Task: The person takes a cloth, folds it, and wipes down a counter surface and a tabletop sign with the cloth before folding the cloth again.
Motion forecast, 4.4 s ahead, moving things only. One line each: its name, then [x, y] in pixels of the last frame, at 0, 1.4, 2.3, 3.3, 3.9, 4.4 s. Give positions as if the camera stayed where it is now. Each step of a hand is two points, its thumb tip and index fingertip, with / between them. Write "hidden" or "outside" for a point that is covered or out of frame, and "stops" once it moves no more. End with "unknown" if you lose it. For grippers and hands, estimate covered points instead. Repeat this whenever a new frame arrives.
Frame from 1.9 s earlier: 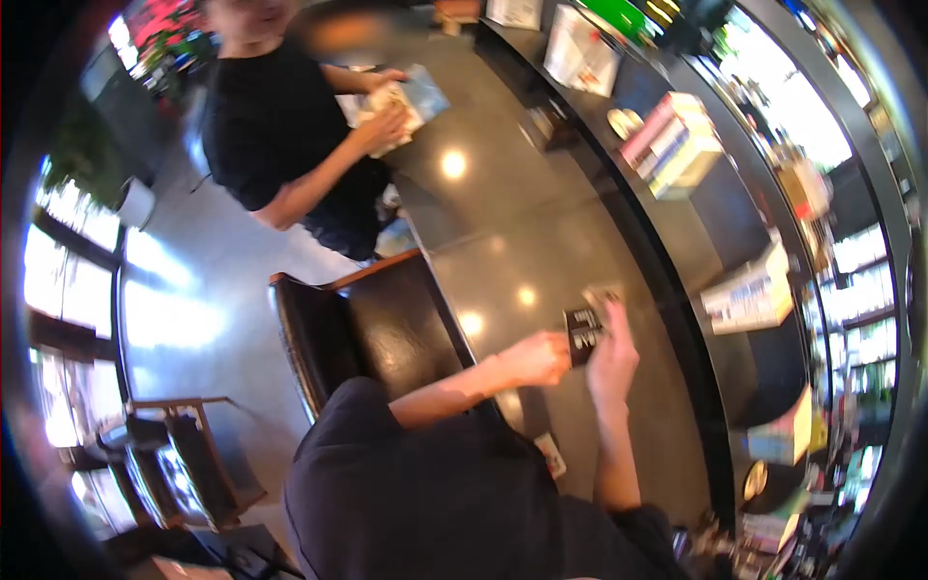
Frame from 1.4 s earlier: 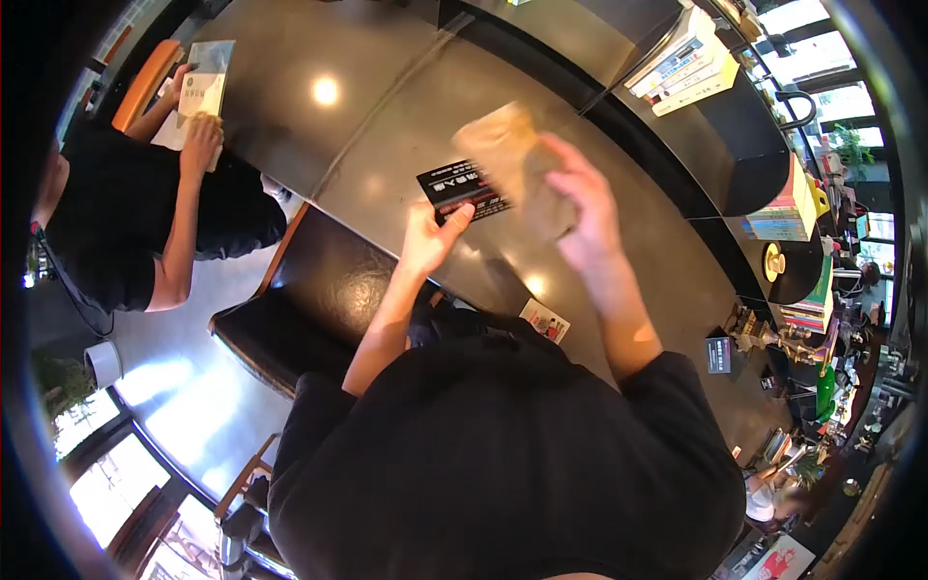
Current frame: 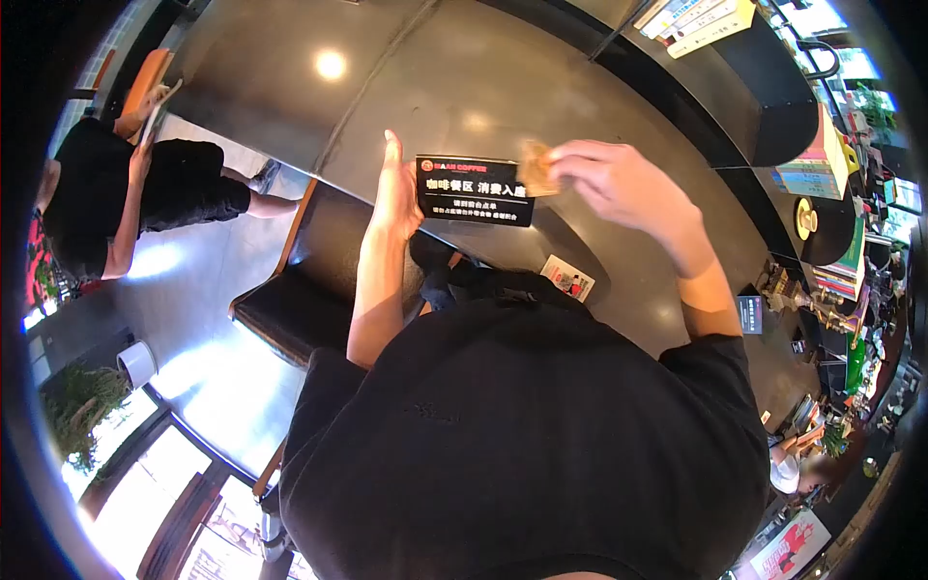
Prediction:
black tabletop sign with white lettering: [474, 190] [490, 101] [481, 21] [477, 14] stops
brown cleaning cloth: [536, 170] [475, 202] [580, 196] [579, 178] [610, 221] [627, 278]
left hand: [390, 130]/[459, 152] [368, 120]/[465, 101] outside/[448, 1] outside outside outside
right hand: [586, 181]/[559, 177] [519, 208]/[486, 176] [602, 204]/[591, 183] [596, 193]/[588, 171] [619, 234]/[618, 203] [634, 290]/[638, 260]

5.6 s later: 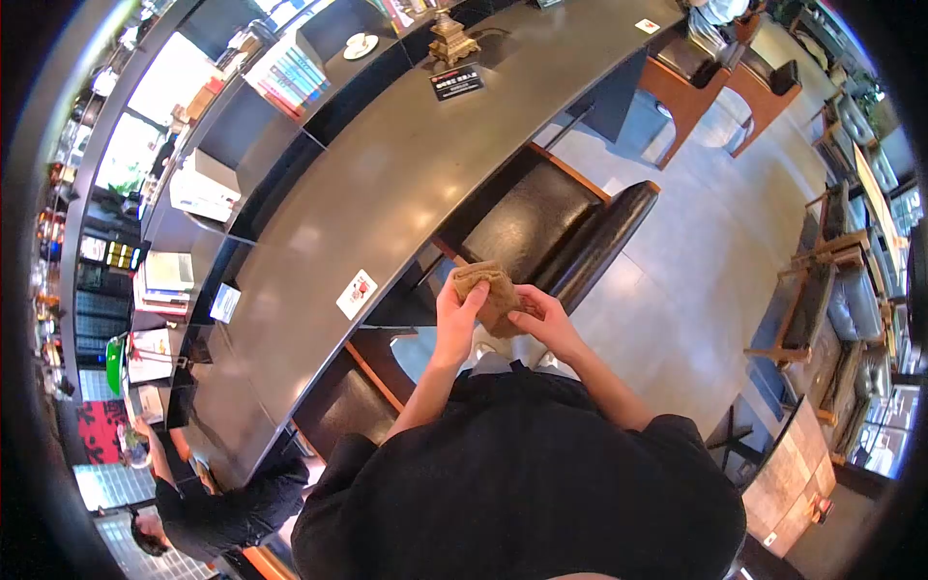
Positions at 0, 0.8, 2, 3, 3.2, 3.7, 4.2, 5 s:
brown cleaning cloth: [490, 296] [374, 279] [347, 162] [296, 169] [314, 155] hidden hidden [299, 178]
left hand: [483, 282]/[482, 269] [368, 278]/[359, 256] [293, 312]/[290, 309] stops
right hand: [509, 316]/[503, 289] [382, 268]/[379, 255] [348, 172]/[349, 155] [299, 183]/[297, 174] [312, 170]/[322, 165] [275, 190]/[276, 184] [255, 220]/[257, 216] [302, 189]/[299, 178]

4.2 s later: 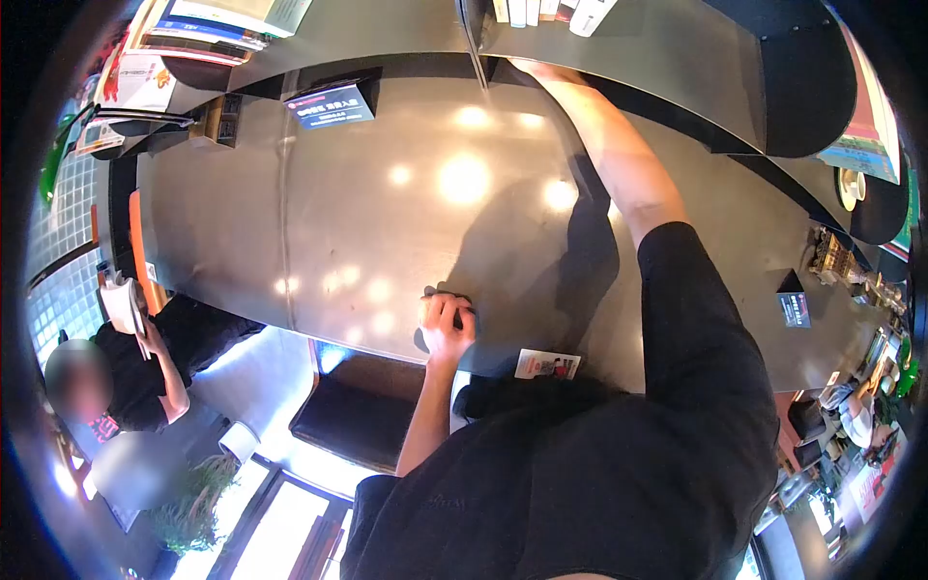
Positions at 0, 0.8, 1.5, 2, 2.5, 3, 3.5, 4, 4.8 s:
brown cleaning cloth: hidden [665, 144] [722, 206] [625, 226] [501, 260] [714, 329] [484, 308] [483, 312] [460, 368]
left hand: [460, 309]/[466, 307] [463, 310]/[470, 306] [462, 315]/[468, 311] [459, 316]/[462, 314] [455, 309]/[457, 305] [464, 334]/[464, 324] [451, 386]/[437, 358] stops
right hand: [521, 41]/[527, 34] [651, 165]/[665, 144] [683, 209]/[712, 192] [602, 260]/[616, 231] [491, 290]/[506, 251] [685, 321]/[714, 316] [459, 337]/[472, 309] [463, 338]/[471, 313] [469, 388]/[463, 375]

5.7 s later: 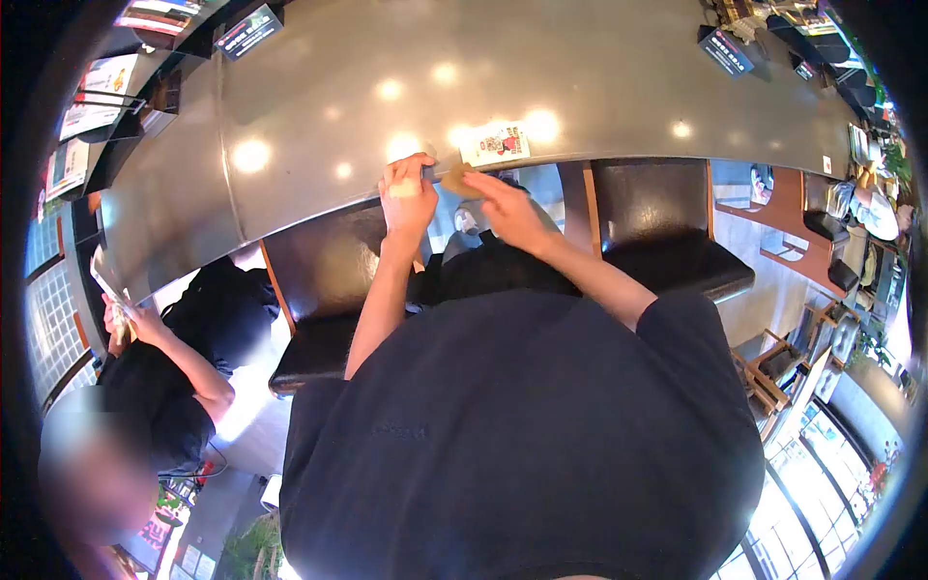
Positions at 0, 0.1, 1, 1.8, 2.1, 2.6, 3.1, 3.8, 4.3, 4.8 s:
brown cleaning cloth: [460, 181] [505, 176] [576, 139] [545, 184] [570, 180] [559, 191] [548, 203] [624, 186] [604, 237] [652, 297]
left hand: [423, 183]/[431, 163] [433, 180]/[443, 157] [480, 166]/[488, 141] [474, 165]/[489, 143] [466, 154]/[484, 135] [457, 149]/[481, 134] [469, 169]/[477, 147] [532, 148]/[538, 136] [599, 190]/[594, 187] [664, 262]/[656, 258]
right hand: [491, 203]/[471, 177] [534, 188]/[521, 161] [576, 169]/[576, 143] [555, 207]/[547, 187] [566, 202]/[572, 176] [443, 210]/[432, 191] [555, 212]/[538, 185] [645, 202]/[624, 162] [632, 243]/[607, 203] [665, 310]/[661, 284]

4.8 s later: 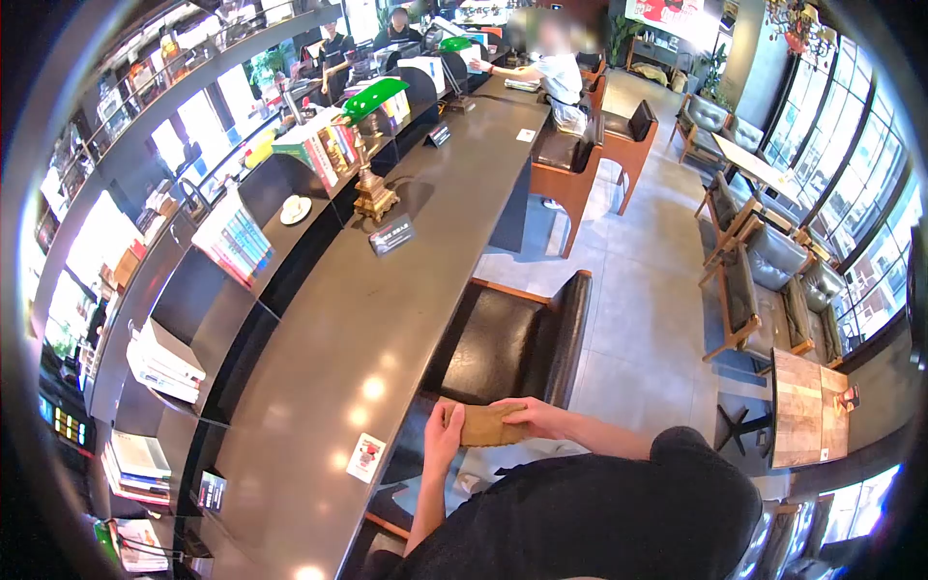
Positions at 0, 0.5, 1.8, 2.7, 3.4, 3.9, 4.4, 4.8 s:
brown cleaning cloth: [489, 425] [611, 382] [525, 353] [547, 337] [572, 264] [585, 259] [588, 257] [589, 251]
left hand: [460, 408]/[461, 410] [609, 376]/[596, 369] [509, 359]/[509, 365] [543, 351]/[540, 356] [561, 264]/[557, 263] [570, 251]/[567, 248] [577, 247]/[572, 247] [576, 243]/[570, 238]
right hand: [503, 418]/[487, 411] [622, 371]/[605, 368] [534, 334]/[519, 335] [561, 322]/[538, 328] [575, 260]/[559, 259] [584, 253]/[570, 257] [585, 250]/[575, 255] [589, 245]/[574, 246]

